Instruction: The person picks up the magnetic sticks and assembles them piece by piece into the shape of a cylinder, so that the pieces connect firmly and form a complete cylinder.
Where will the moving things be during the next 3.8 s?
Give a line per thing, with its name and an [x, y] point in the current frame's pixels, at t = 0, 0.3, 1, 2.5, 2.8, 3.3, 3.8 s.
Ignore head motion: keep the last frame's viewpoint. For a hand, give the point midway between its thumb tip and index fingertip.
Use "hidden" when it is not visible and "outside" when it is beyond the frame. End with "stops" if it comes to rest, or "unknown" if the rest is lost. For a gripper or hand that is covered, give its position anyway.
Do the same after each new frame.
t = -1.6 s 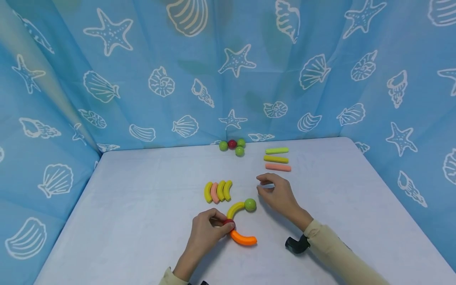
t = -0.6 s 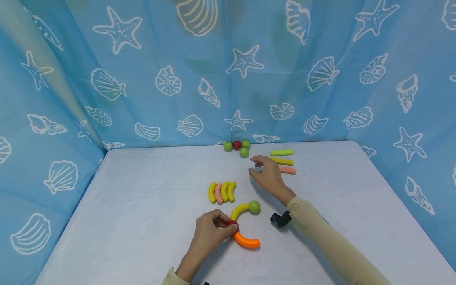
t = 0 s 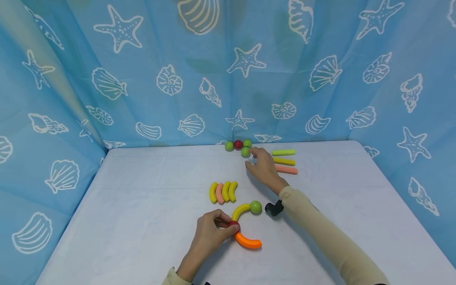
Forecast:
green magnetic ball: [245, 152] [245, 152] [244, 153] [262, 172] [267, 178] [274, 192] [275, 207]
right hand: [250, 156] [248, 153] [243, 153] [261, 173] [266, 178] [273, 192] [274, 206]

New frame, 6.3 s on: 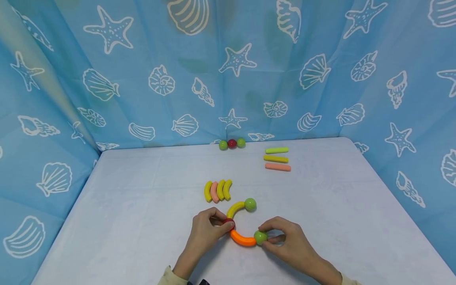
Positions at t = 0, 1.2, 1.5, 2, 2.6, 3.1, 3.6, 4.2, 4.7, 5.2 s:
green magnetic ball: [260, 237] [259, 238] [261, 237] [263, 227] [262, 223] [262, 224] [258, 222] [249, 215] [245, 216] [244, 215]
green magnetic ball: [250, 204] [246, 206] [242, 208] [230, 218] [228, 225] [229, 225] [227, 229] [230, 241] [238, 249] [238, 249]
red magnetic ball: [229, 224] [227, 229] [228, 236] [241, 252] [249, 255] [249, 255] [251, 257] [264, 247] [270, 239] [269, 239]
orange curved magnetic stick: [242, 241] [242, 244] [245, 247] [260, 246] [263, 243] [264, 243] [263, 241] [262, 227] [260, 221] [262, 222]
yellow curved magnetic stick: [234, 208] [231, 212] [229, 217] [227, 233] [231, 246] [231, 247] [232, 250] [246, 255] [257, 255] [257, 255]
left hand: [234, 219] [231, 223] [233, 230] [243, 250] [224, 212] [235, 217] [233, 222] [234, 234] [241, 241] [213, 205]
right hand: [262, 233] [265, 227] [264, 231] [268, 222] [271, 224] [268, 233] [265, 231] [263, 219] [260, 215] [267, 223]

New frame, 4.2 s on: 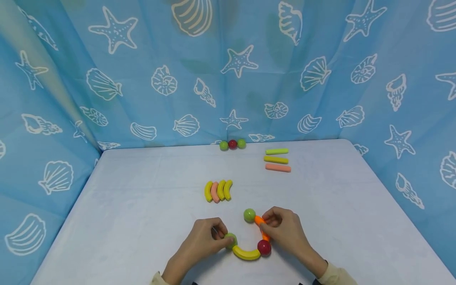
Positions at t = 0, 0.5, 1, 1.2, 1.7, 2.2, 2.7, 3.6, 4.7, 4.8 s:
green magnetic ball: [230, 241] [238, 248] stops
red magnetic ball: [264, 247] [270, 238] [269, 239] [270, 238] [271, 235] stops
orange curved magnetic stick: [262, 227] [260, 221] [263, 222] [262, 222] [262, 219] stops
yellow curved magnetic stick: [247, 254] [258, 254] [258, 255] [256, 255] [258, 252] stops
yellow curved magnetic stick: [207, 192] [207, 192] [207, 192] [207, 192] [207, 192] [208, 191] [206, 191] [203, 193] [215, 211] [218, 214]
left hand: [234, 234] [241, 241] [213, 204] [207, 198] [209, 185] [211, 183] [211, 186] [209, 188] [220, 205] [222, 207]
right hand: [263, 219] [261, 215] [267, 223] [267, 230] stops

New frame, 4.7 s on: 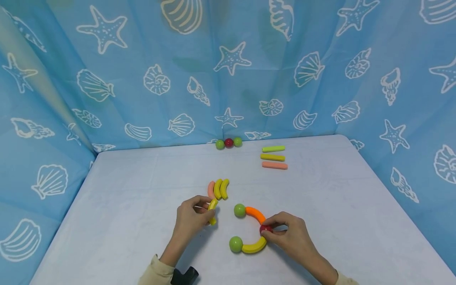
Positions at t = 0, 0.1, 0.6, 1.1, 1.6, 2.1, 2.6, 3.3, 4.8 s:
yellow curved magnetic stick: [212, 211] [214, 214] [220, 220] [224, 226] [227, 226] [229, 226] [229, 226] [229, 227] [229, 221]
left hand: [217, 204] [219, 206] [226, 213] [230, 218] [232, 219] [234, 220] [235, 220] [232, 217] [233, 214]

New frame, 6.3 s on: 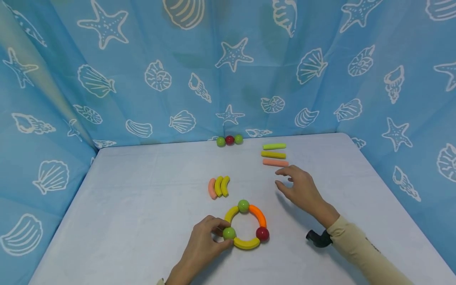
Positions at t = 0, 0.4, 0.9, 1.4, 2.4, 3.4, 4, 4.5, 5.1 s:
orange curved magnetic stick: [259, 215] [259, 215] [256, 211] [257, 206] stops
pink straight magnetic stick: [275, 162] [273, 162] [272, 162] [271, 162] [263, 163] [244, 183] [242, 188] stops
right hand: [277, 177] [274, 164] [274, 163] [274, 161] [264, 163] [245, 182] [244, 187] stops

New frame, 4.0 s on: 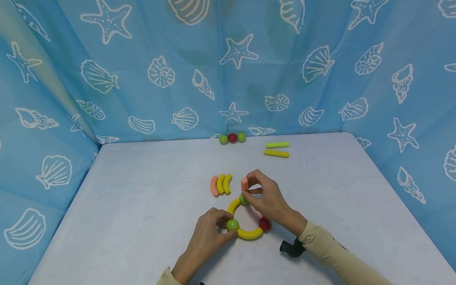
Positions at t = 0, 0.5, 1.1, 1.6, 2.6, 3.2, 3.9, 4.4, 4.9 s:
right hand: [246, 186] [247, 187] [247, 187] [259, 182] [273, 162] [272, 153] [271, 152] [272, 154] [275, 155]

